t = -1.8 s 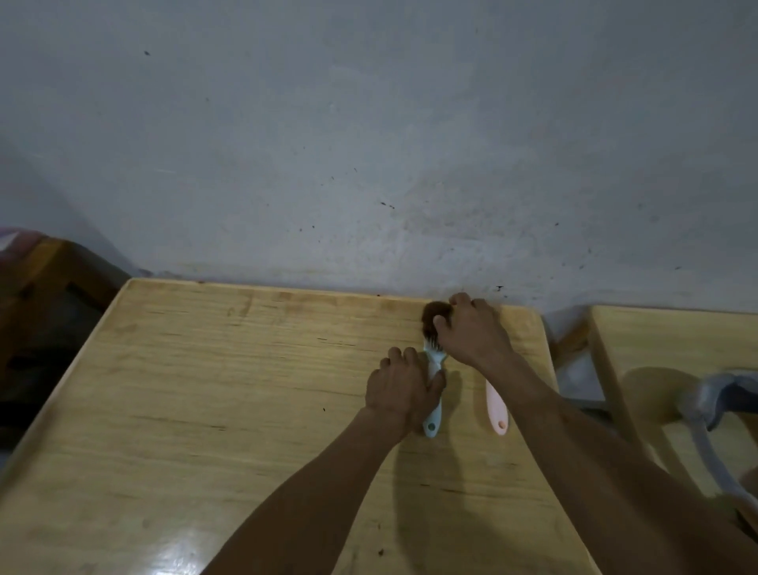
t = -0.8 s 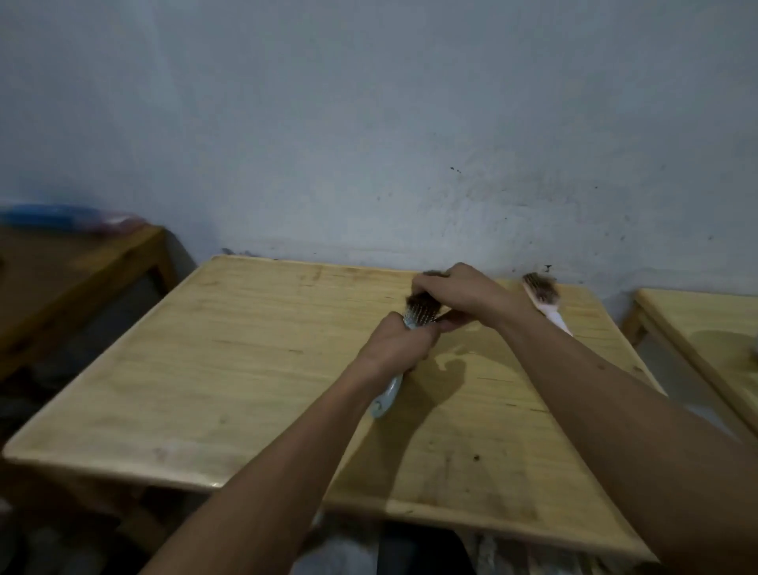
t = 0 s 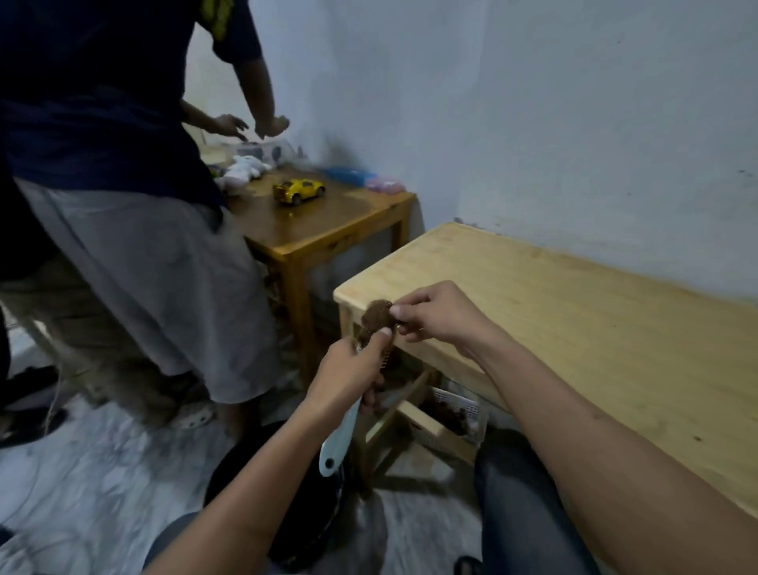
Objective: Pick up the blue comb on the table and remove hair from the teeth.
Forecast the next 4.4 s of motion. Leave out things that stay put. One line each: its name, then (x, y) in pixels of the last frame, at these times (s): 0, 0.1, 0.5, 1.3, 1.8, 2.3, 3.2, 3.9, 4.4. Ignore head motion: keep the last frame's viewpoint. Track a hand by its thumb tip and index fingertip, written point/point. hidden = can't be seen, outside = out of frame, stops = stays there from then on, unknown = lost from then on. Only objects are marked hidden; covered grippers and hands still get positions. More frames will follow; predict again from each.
light blue comb: (356, 382) (336, 401) (281, 437) (261, 460) (263, 482) (233, 498) (219, 472) (197, 481) (184, 481)
left hand: (387, 327)/(383, 354) (366, 345)/(360, 368) (300, 409)/(294, 435) (267, 433)/(273, 465) (273, 435)/(271, 446) (233, 455)/(240, 473) (228, 423)/(226, 452) (218, 463)/(205, 456) (188, 464)/(179, 456)
right hand: (396, 311)/(393, 312) (378, 329)/(372, 328) (310, 394)/(315, 404) (293, 400)/(290, 412) (274, 409)/(280, 410) (290, 381)/(290, 394) (262, 426)/(261, 388) (278, 427)/(271, 403) (268, 412)/(271, 417)

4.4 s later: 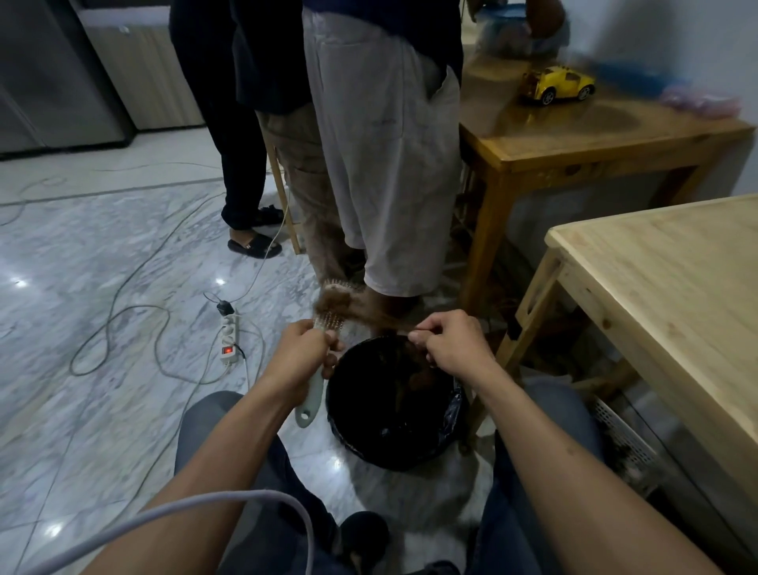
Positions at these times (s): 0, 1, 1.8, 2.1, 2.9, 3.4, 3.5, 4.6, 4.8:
light blue comb: (321, 350) (326, 349) (323, 316) (326, 321) (330, 327) (333, 343) (341, 346) (347, 356) (345, 340)
left hand: (328, 338)/(325, 326) (338, 329)/(335, 329) (338, 305)/(336, 301) (335, 316)/(325, 305) (340, 310)/(327, 298) (342, 328)/(327, 310) (349, 336)/(338, 313) (354, 340)/(357, 344) (354, 325)/(350, 317)
right hand: (412, 330)/(413, 336) (416, 329)/(413, 342) (403, 372)/(399, 378) (397, 380)/(397, 346) (406, 331)/(405, 343) (421, 350)/(416, 336) (414, 338)/(408, 321) (420, 319)/(413, 336) (403, 319)/(421, 316)

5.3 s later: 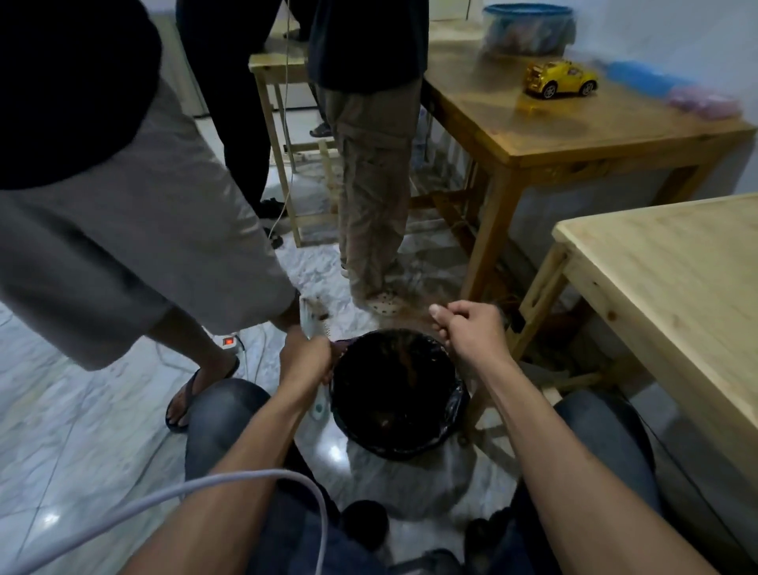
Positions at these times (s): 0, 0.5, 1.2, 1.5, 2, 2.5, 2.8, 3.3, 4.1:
light blue comb: (314, 353) (364, 330) (363, 322) (357, 317) (362, 316) (329, 317) (363, 313) (357, 313) (376, 311)
left hand: (325, 339)/(321, 338) (380, 333)/(378, 310) (369, 321)/(369, 305) (368, 321)/(368, 308) (367, 320)/(373, 308) (331, 323)/(342, 316) (361, 317)/(366, 292) (356, 318)/(361, 298) (370, 326)/(382, 295)
right hand: (435, 305)/(432, 319) (395, 328)/(400, 306) (418, 320)/(421, 301) (407, 303)/(398, 316) (408, 322)/(419, 289) (423, 297)/(418, 301) (410, 313)/(417, 298) (422, 295)/(420, 305) (414, 279)/(412, 291)

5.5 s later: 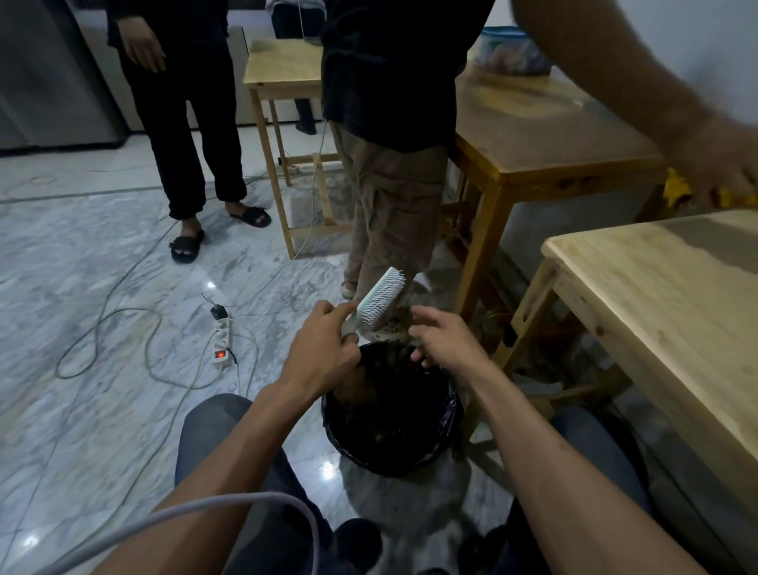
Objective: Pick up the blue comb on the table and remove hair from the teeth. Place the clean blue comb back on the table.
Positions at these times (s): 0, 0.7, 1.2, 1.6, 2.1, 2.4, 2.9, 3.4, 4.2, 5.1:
light blue comb: (356, 324) (332, 331) (376, 321) (301, 329) (337, 324) (355, 328) (430, 265) (692, 230) outside outside
left hand: (352, 331)/(362, 301) (325, 341)/(338, 310) (365, 331)/(381, 304) (308, 338)/(309, 317) (334, 329)/(343, 315) (349, 332)/(351, 327) (433, 273)/(437, 263) (692, 246)/(696, 241) outside outside
right hand: (413, 327)/(410, 305) (422, 303)/(418, 300) (374, 345)/(369, 326) (438, 312)/(428, 311) (423, 338)/(425, 333) (401, 302)/(396, 316) (476, 228)/(473, 233) outside outside outside

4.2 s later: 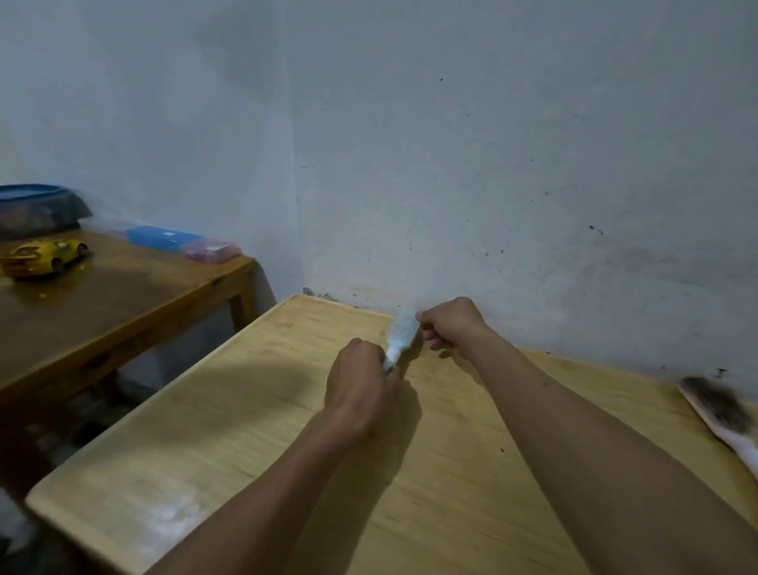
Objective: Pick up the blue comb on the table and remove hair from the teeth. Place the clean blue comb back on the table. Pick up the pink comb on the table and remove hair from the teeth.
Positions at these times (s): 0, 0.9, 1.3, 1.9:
pink comb: (732, 435) (732, 435) (750, 446) outside
left hand: (392, 362)/(385, 369) (415, 360)/(385, 341) (590, 433)/(536, 410) outside/(756, 491)
right hand: (421, 316)/(424, 329) (428, 308)/(430, 328) (557, 313)/(568, 319) (697, 410)/(732, 417)

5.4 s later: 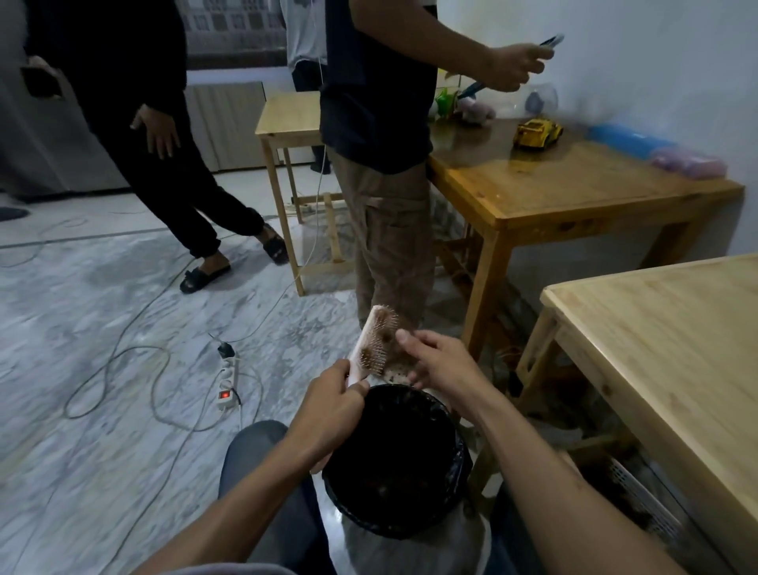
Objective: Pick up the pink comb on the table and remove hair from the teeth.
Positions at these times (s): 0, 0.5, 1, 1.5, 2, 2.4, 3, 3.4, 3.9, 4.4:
pink comb: (353, 379) (338, 375) (321, 382) (344, 371) (346, 363) (330, 372) (369, 355) (353, 357) (330, 358) (353, 356)
left hand: (363, 382)/(359, 389) (348, 374)/(344, 378) (327, 380)/(329, 372) (351, 375)/(351, 376) (353, 363)/(355, 366) (339, 375)/(339, 373) (361, 368)/(372, 351) (339, 373)/(354, 345) (320, 374)/(333, 351) (336, 374)/(350, 347)
right hand: (396, 334)/(394, 344) (413, 352)/(415, 340) (415, 343)/(408, 358) (415, 365)/(427, 338) (406, 348)/(400, 364) (414, 367)/(407, 384) (400, 327)/(391, 336) (393, 343)/(390, 363) (408, 390)/(404, 366) (381, 344)/(379, 355)

